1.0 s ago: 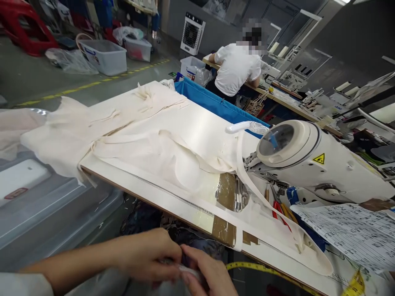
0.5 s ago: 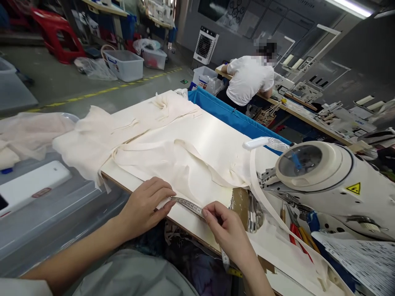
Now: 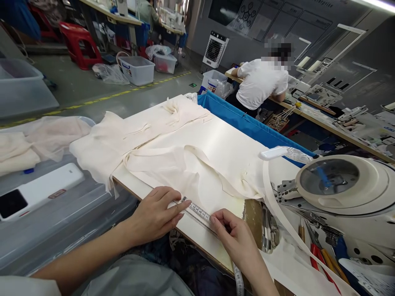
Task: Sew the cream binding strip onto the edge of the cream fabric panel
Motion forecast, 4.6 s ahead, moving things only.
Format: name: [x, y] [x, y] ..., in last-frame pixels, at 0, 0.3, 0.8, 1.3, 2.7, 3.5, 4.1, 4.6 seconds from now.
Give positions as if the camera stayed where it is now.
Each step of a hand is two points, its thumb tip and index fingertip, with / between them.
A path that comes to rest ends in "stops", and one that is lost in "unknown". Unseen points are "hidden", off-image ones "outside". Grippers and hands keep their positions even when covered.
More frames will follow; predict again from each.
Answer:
white and yellow measuring tape: [201, 214] [202, 215] [204, 216] [197, 208] [222, 229] [258, 257] [263, 262] [265, 264]
left hand: [178, 210]/[191, 201] [179, 210]/[190, 201] [179, 207]/[190, 201] [211, 248]/[228, 227] [248, 291]/[264, 263] [252, 281]/[264, 266] [251, 282]/[264, 266] [252, 284]/[262, 266]
right hand: [210, 215]/[211, 227] [210, 215]/[211, 227] [216, 220]/[215, 225] [214, 219]/[213, 220] [255, 250]/[252, 256] [305, 290]/[297, 290] stops

